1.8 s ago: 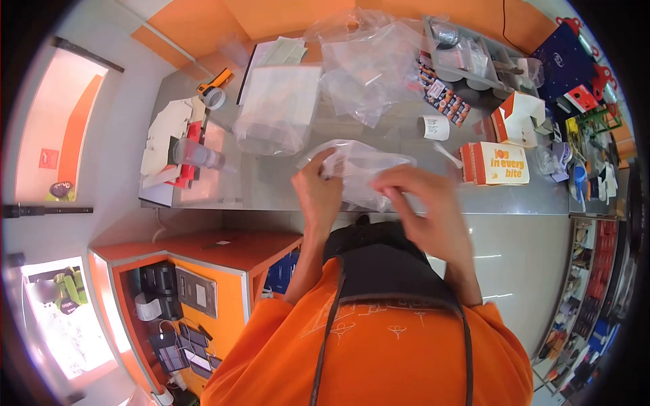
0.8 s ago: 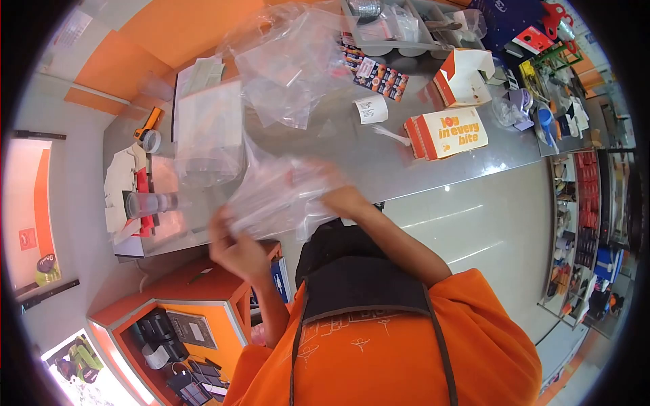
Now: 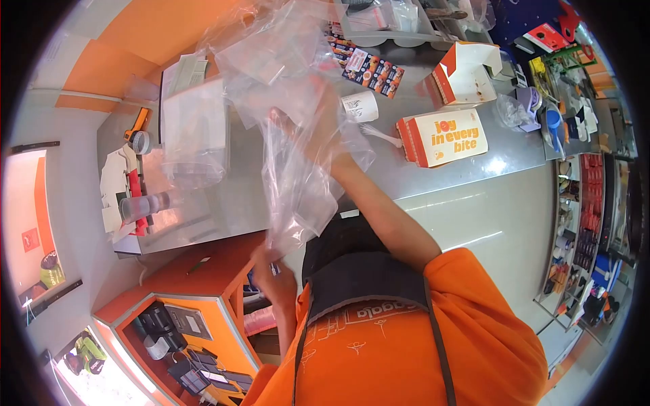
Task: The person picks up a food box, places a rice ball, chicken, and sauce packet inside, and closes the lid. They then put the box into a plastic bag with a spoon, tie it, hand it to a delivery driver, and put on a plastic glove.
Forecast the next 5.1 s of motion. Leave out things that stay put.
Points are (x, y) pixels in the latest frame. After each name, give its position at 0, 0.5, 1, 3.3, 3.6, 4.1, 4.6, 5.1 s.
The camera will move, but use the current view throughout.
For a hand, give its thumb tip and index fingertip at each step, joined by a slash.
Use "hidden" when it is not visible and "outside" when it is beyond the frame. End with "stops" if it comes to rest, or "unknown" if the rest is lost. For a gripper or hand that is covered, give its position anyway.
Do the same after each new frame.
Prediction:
clear plastic bag: (305, 173) (296, 189) (325, 171) hidden (328, 170) (292, 154) (339, 177) (322, 191)
large printed food box: hidden hidden hidden hidden (397, 178) (336, 188) (318, 142) (315, 149)
left hand: (276, 254)/(273, 248) (250, 219)/(245, 209) (284, 233)/(284, 223) unknown
right hand: (265, 122)/(307, 84) (266, 185)/(275, 157) (318, 140)/(343, 125) unknown

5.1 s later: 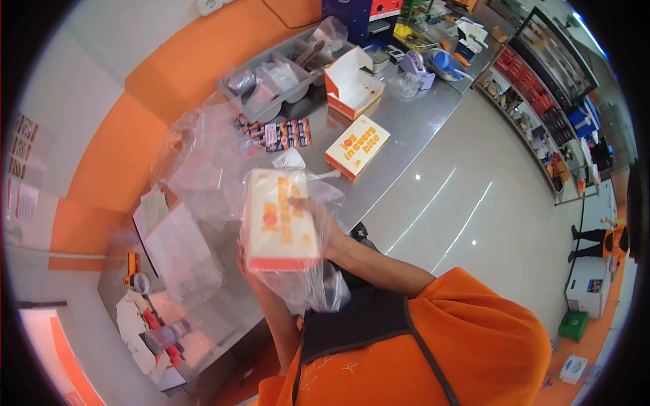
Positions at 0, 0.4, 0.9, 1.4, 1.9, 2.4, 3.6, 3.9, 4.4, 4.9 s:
clear plastic bag: (295, 239) (298, 225) (289, 234) (271, 236) (271, 239) (276, 241) (279, 250) (285, 242) (280, 237) (268, 233)
large printed food box: (281, 220) (299, 213) (299, 222) (295, 223) (289, 227) (289, 227) (289, 227) (289, 227) hidden hidden
small printed food box: (357, 146) (357, 146) (357, 146) (357, 146) (357, 146) (387, 172) (295, 228) (302, 225) (294, 222) (275, 224)
left hand: (244, 248)/(256, 229) (292, 255)/(299, 243) (285, 265)/(269, 266) (225, 243)/(220, 238) (249, 265)/(234, 264) (249, 257)/(240, 243) (274, 282)/(273, 267) (286, 282)/(286, 277) (259, 264)/(256, 242) (240, 251)/(232, 234)
right hand: (290, 203)/(278, 199) (299, 203)/(289, 199) (307, 238)/(306, 223) (318, 177)/(306, 171) (348, 138)/(360, 120) (394, 169)/(396, 168) (301, 221)/(294, 219) (306, 219)/(301, 216) (312, 260)/(287, 237) (296, 226)/(280, 217)

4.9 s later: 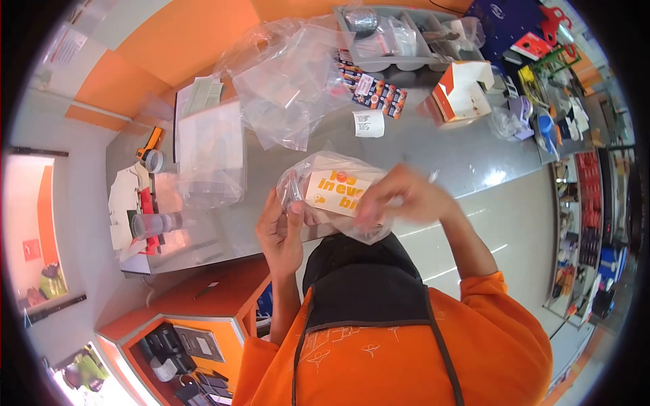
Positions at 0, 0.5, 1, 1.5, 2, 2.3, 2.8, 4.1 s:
clear plastic bag: (335, 195) (334, 196) (356, 194) (371, 194) (380, 185) (371, 185) (367, 192) (345, 144)
small printed food box: (343, 187) (345, 192) (358, 196) (367, 202) (394, 190) (392, 187) (396, 197) (359, 140)
white paper receipt: (369, 123) (382, 142) (343, 165) stops
left hand: (299, 201)/(295, 174) (299, 194)/(296, 170) (328, 207)/(317, 162) (384, 192)/(378, 157) (387, 200)/(375, 156) (378, 206)/(352, 157) (350, 187)/(341, 160) (352, 135)/(351, 128)
right hand: (366, 203)/(351, 181) (373, 154)/(369, 124) (402, 212)/(388, 184) (354, 180)/(353, 158) (358, 188)/(354, 168) (340, 206)/(331, 168) (363, 204)/(355, 163) (422, 191)/(427, 193)

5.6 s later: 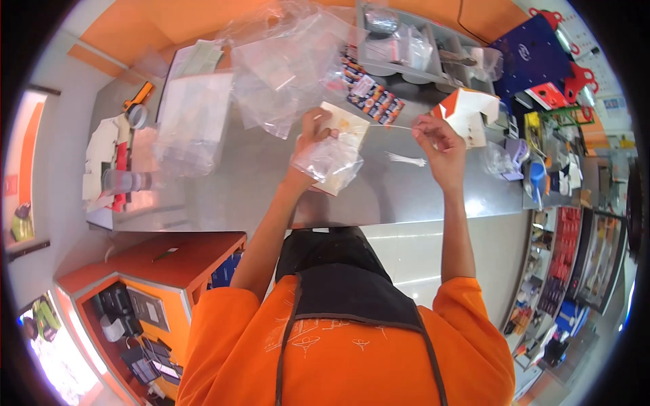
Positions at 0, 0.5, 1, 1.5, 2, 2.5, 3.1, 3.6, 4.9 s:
clear plastic bag: (331, 157) (331, 159) (330, 157) (338, 155) (335, 151) (327, 140) (319, 141) (321, 147) (321, 151)
single white cable tie: (391, 126) (357, 128) (353, 122) (333, 133) (334, 130) (319, 150) (324, 140) (327, 143) (328, 145)
left hand: (337, 132)/(335, 128) (340, 144)/(333, 138) (341, 138)/(333, 137) (321, 142)/(323, 136) (331, 139)/(333, 127) (328, 129)/(325, 124) (324, 126)/(320, 129) (327, 130)/(319, 131) (330, 132)/(322, 139)
right hand: (417, 133)/(419, 117) (373, 130)/(376, 112) (366, 124)/(375, 101) (338, 135)/(342, 101) (347, 141)/(350, 105) (323, 168)/(320, 155) (331, 148)/(328, 143) (333, 149)/(333, 145) (335, 149)/(333, 145)

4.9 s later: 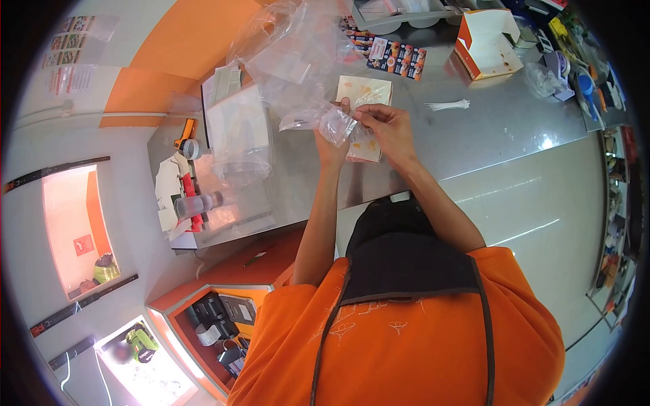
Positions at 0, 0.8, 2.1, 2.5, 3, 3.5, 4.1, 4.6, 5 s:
clear plastic bag: (347, 122) (346, 130) (367, 139) (295, 227) outside (184, 399) (171, 384) (166, 378) (166, 373)
large printed food box: hidden hidden hidden hidden (170, 350) (178, 334) (169, 329) (171, 349) (177, 360)
small printed food box: (363, 114) (363, 114) (379, 151) (302, 292) (178, 403) (174, 375) (167, 369) (167, 376) (168, 375)
left hand: (347, 101)/(346, 111) (350, 112)/(350, 112) (363, 100)/(348, 91) (263, 251)/(227, 232) (302, 402)/(304, 404) (330, 388)/(332, 378) (324, 371)/(334, 367) (284, 372)/(291, 371) (269, 365)/(273, 364)
right hand: (358, 115)/(356, 112) (358, 109)/(356, 108) (381, 110)/(382, 77) (276, 187)/(268, 169) (145, 379)/(140, 374) (156, 375)/(157, 376) (150, 371)/(147, 369) (149, 376)/(145, 374) (154, 374)/(149, 369)

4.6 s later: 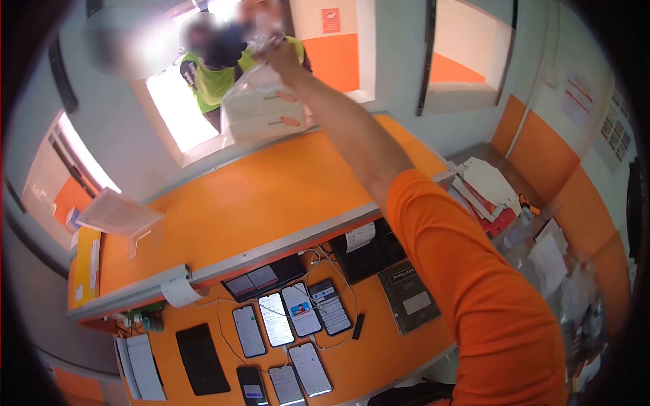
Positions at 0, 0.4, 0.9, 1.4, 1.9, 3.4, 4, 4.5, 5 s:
large printed food box: (269, 127) (250, 133) hidden hidden hidden hidden hidden hidden hidden
left hand: (271, 357)/(264, 360) (281, 332)/(273, 333) (297, 314)/(291, 313) (457, 367)/(454, 364) outside unknown
right hand: (253, 56)/(258, 48) (244, 70)/(256, 63) (247, 88)/(256, 84) outside unknown

